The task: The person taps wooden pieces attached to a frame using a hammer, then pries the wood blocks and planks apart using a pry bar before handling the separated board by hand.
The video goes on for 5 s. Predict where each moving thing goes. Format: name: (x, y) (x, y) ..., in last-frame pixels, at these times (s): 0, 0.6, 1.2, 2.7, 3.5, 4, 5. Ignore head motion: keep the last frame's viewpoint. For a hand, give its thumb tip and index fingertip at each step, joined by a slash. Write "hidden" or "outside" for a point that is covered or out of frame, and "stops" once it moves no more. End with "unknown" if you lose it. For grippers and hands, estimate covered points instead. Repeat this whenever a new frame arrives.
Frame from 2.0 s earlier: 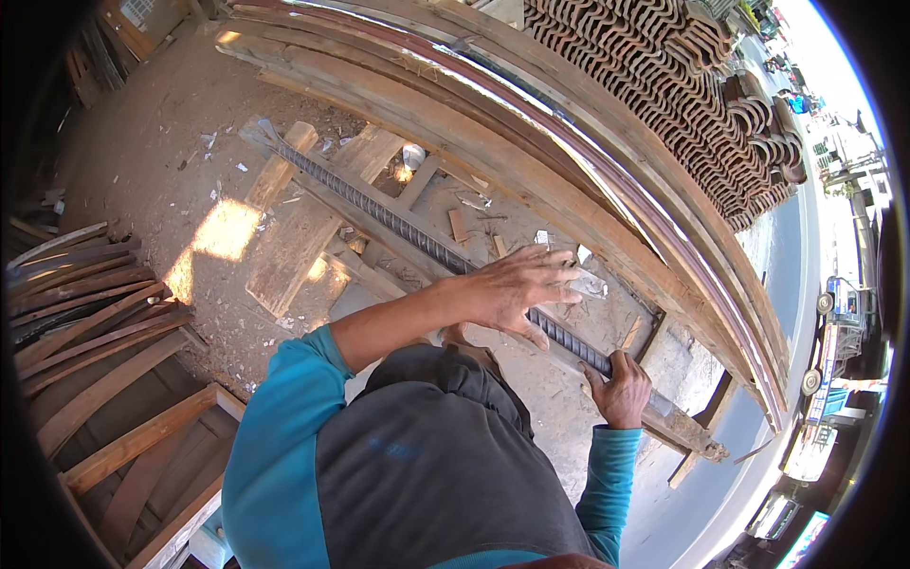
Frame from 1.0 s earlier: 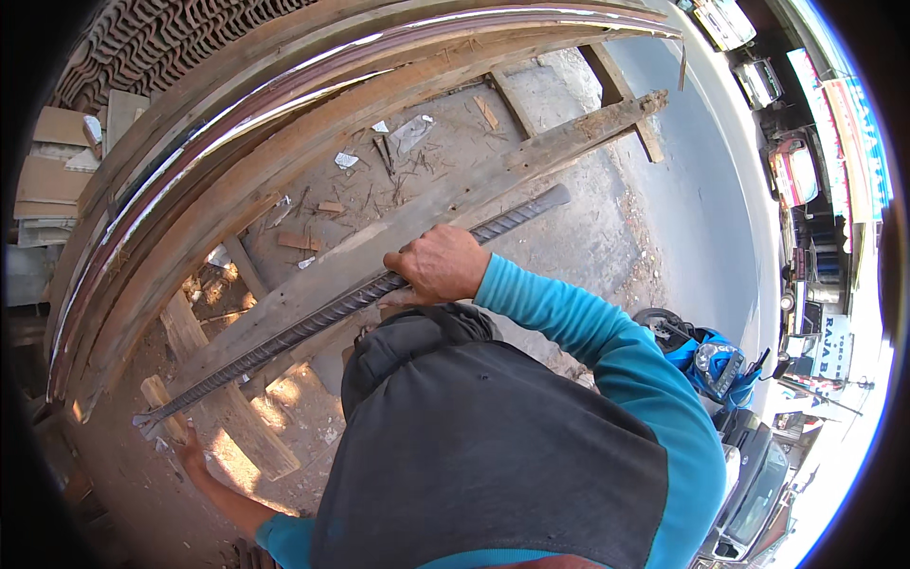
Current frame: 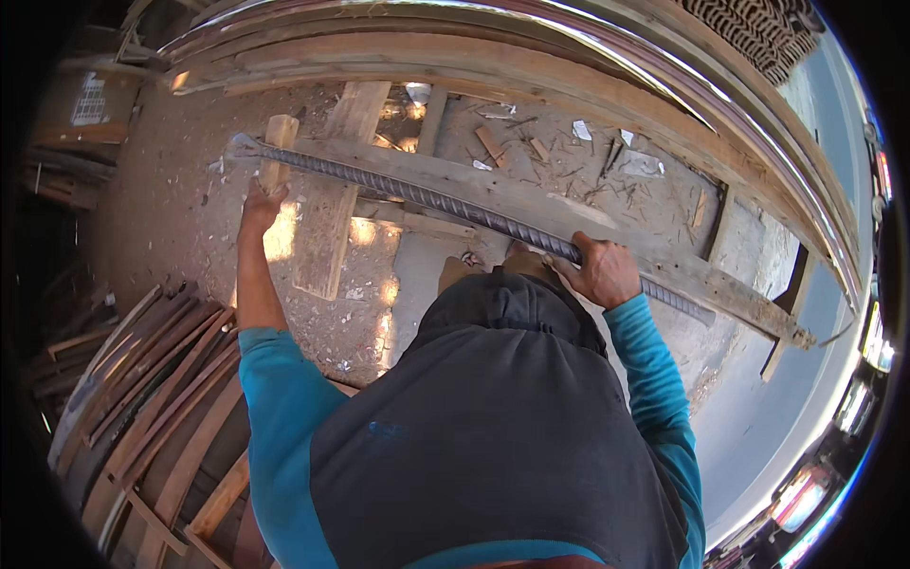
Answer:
ribbed steel pry bar: (462, 209) (444, 203) (435, 183) (439, 150) (481, 234) (543, 299) (584, 382)
short wooden block: (277, 154) (277, 161) (287, 152) (280, 170) (321, 155) (497, 106) (620, 377)
left hand: (287, 186)/(261, 182) (292, 190)/(260, 185) (305, 179)/(274, 168) (301, 201)/(272, 197) (308, 200)/(292, 174) (442, 129)/(431, 94) (594, 382)/(595, 350)
right hand: (554, 261)/(581, 251) (555, 262)/(585, 254) (563, 273)/(596, 270) (639, 226)/(661, 194) (567, 330)/(579, 328) (572, 405)/(574, 400) (596, 417)/(602, 417)

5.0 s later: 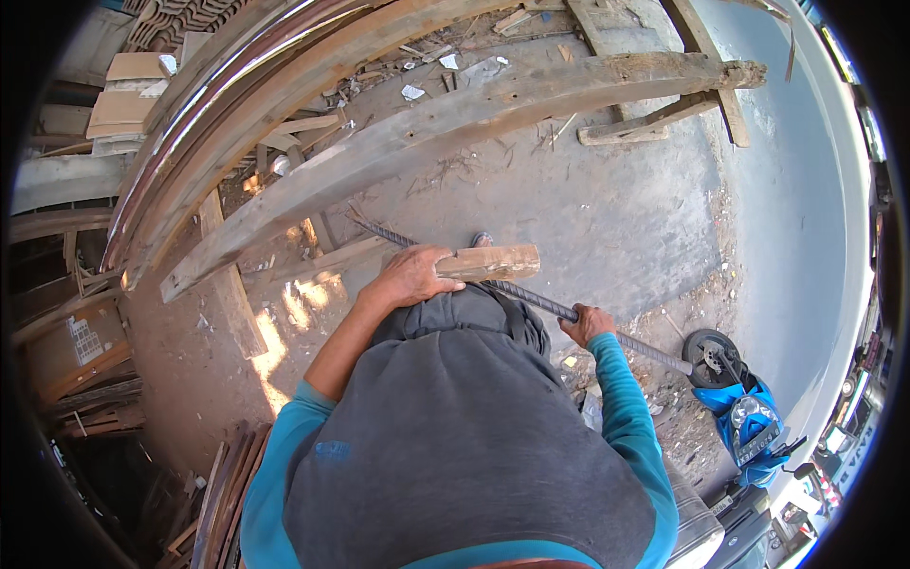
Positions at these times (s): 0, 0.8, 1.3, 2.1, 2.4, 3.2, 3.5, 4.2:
ribbed steel pry bar: (523, 294) (547, 269) (566, 263) (543, 307) (567, 292) (574, 298) (565, 299) (576, 292)
short wooden block: (476, 263) (541, 306) (548, 310) (555, 330) (573, 321) (559, 310) (560, 341) (557, 337)
long weathered plank with a broken end: (419, 131) (419, 131) (419, 131) (504, 163) (488, 171) (405, 158) stops
left hand: (458, 287)/(446, 256) (532, 290)/(534, 288) (544, 304)/(569, 279) (433, 164)/(438, 135) (445, 221)/(432, 151) (517, 270)/(526, 230) (539, 302)/(558, 273) (563, 305)/(549, 285)
right hand: (561, 321)/(576, 318) (533, 337)/(563, 329) (528, 339)/(536, 347) (524, 351)/(529, 349) (553, 350)/(556, 355) (573, 344)/(586, 342) (574, 365)/(586, 356) (584, 377)/(602, 354)

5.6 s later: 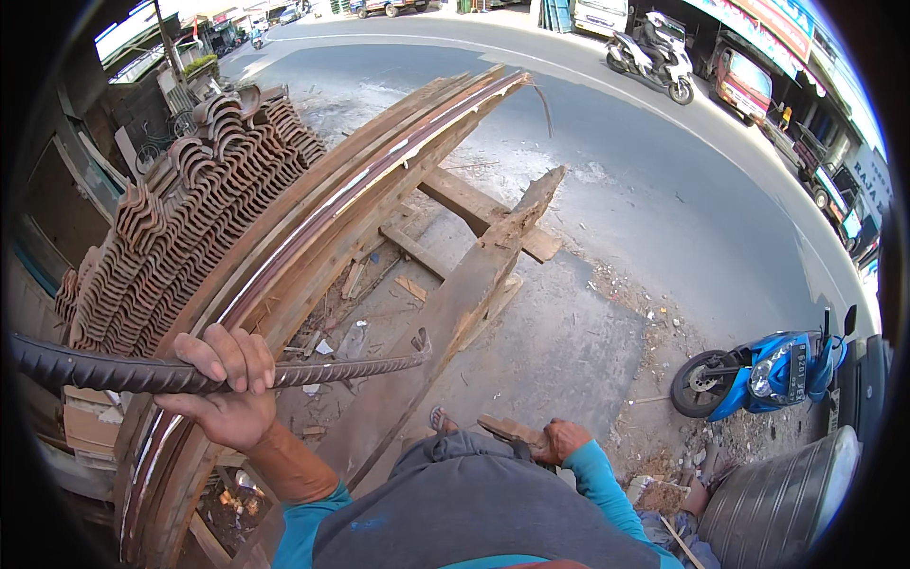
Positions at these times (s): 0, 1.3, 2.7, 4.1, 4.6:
ribbed steel pry bar: (284, 376) (572, 174) (538, 189) (386, 284) (466, 263)
short wooden block: (515, 432) (572, 329) (535, 350) (542, 339) (543, 356)
left hand: (152, 409)/(215, 373) (555, 190)/(546, 186) (525, 219)/(520, 194) (273, 290)/(315, 293) (402, 306)/(417, 289)
right hand: (532, 455)/(551, 440) (591, 340)/(600, 331) (557, 360)/(561, 347) (563, 347)/(572, 337) (567, 361)/(570, 350)

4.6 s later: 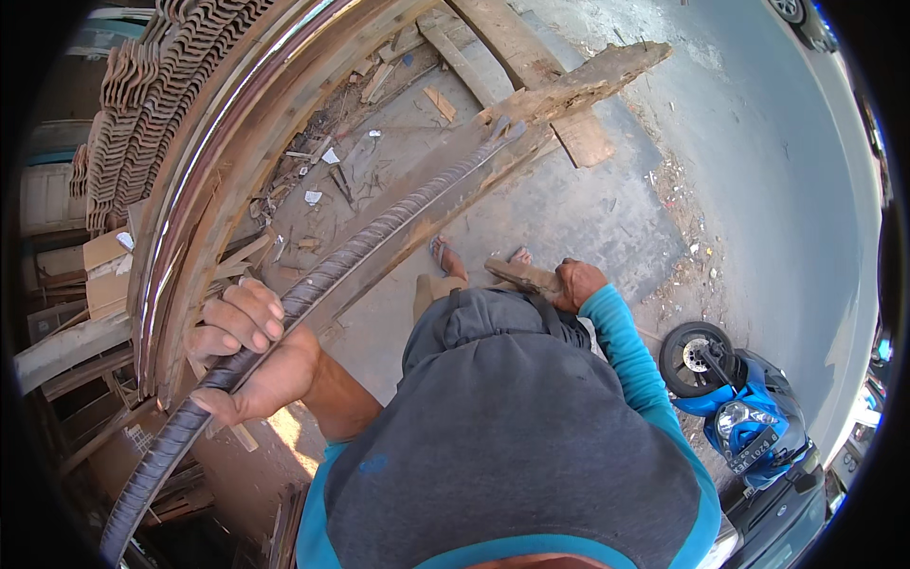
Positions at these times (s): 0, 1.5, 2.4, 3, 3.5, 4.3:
ribbed steel pry bar: (324, 276) (306, 311) (306, 311) (280, 300) (285, 302) (316, 291)
short wooden block: (528, 277) (498, 264) (479, 317) (495, 336) (436, 335) (425, 287)
left hand: (191, 418)/(229, 348) (286, 321)/(323, 310) (284, 400)/(275, 386) (243, 376)/(223, 357) (248, 361)/(230, 349) (283, 346)/(267, 329)
right hand: (550, 300)/(563, 283) (513, 284)/(535, 270) (500, 355)/(490, 322) (504, 375)/(500, 344) (444, 372)/(449, 344) (445, 324)/(452, 301)

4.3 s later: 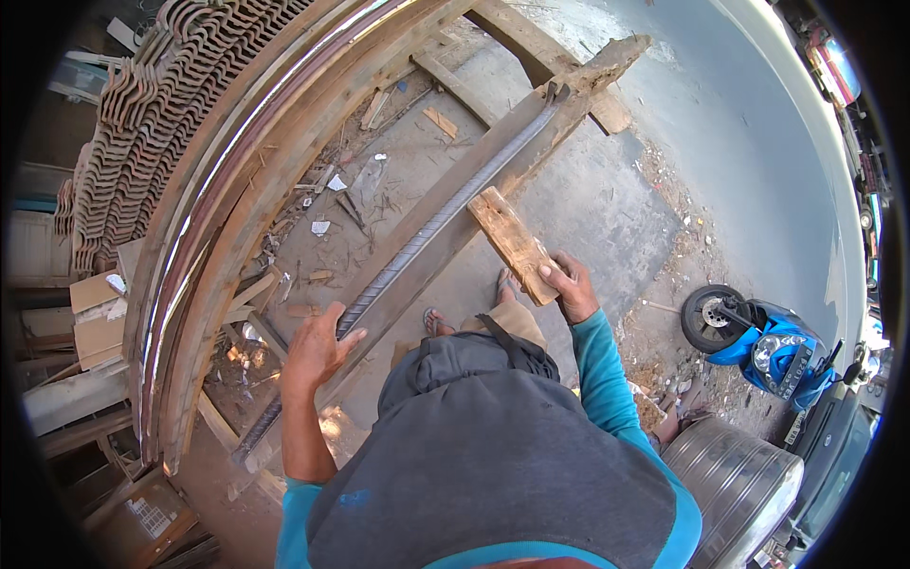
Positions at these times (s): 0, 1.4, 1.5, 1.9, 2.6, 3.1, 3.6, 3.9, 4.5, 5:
ribbed steel pry bar: (391, 270) (399, 251) (401, 273) (386, 271) (426, 282) (390, 274) (404, 285) (435, 293) (412, 262) (403, 259)
short wooden block: (513, 245) (526, 187) (519, 187) (460, 173) (467, 176) (423, 170) (424, 177) (429, 199) (413, 177) (413, 169)
left hand: (360, 336)/(336, 320) (356, 319)/(343, 307) (368, 336)/(350, 326) (351, 331)/(335, 320) (376, 374)/(357, 369) (350, 338)/(340, 327) (380, 356)/(363, 341) (399, 391)/(389, 391) (354, 354)/(339, 356) (357, 341)/(338, 322)
right hand: (547, 270)/(537, 259) (551, 209)/(552, 199) (547, 210)/(544, 201) (486, 197)/(488, 176) (494, 199)/(500, 176) (453, 170)/(449, 162) (455, 176)/(451, 167) (461, 192)/(452, 182) (438, 171)/(439, 164) (439, 162)/(437, 160)

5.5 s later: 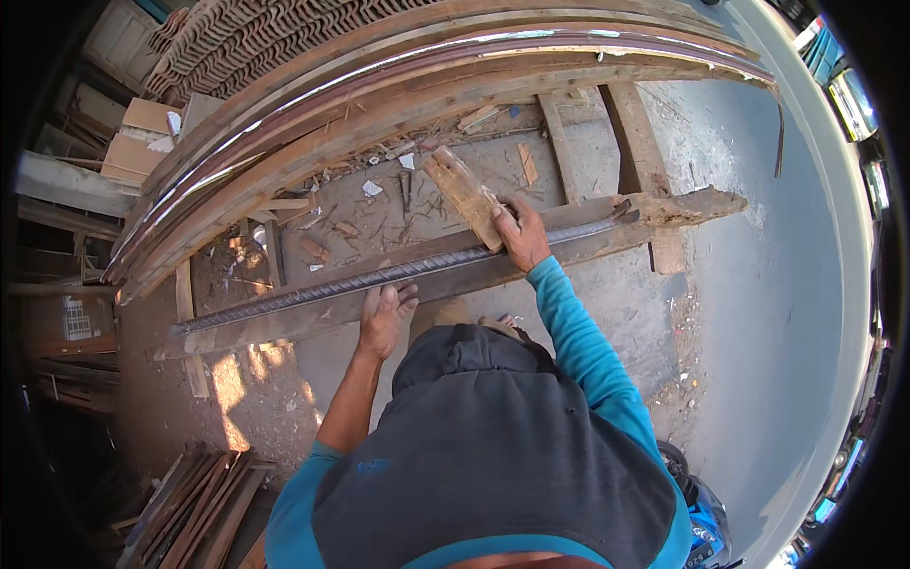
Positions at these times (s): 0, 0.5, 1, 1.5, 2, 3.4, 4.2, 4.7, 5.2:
ribbed steel pry bar: (391, 273) (436, 245) (475, 144) (575, 74) (479, 185) (544, 132) (554, 104) (619, 57) (559, 133)
short wooden block: (468, 198) (620, 279) (581, 263) (591, 221) (593, 219) (569, 263) (577, 270) (584, 228) (589, 212)
left hand: (387, 290)/(392, 266) (348, 234)/(369, 250) (382, 48)/(396, 111) outside (293, 122)/(364, 166) outside/(405, 21) outside unknown
right hand: (494, 211)/(496, 204) (622, 314)/(617, 293) (579, 299)/(597, 279) (586, 253)/(614, 238) (586, 248)/(619, 233) (572, 302)/(586, 281) (572, 315)/(595, 292) (572, 263)/(591, 240) (579, 250)/(607, 233)

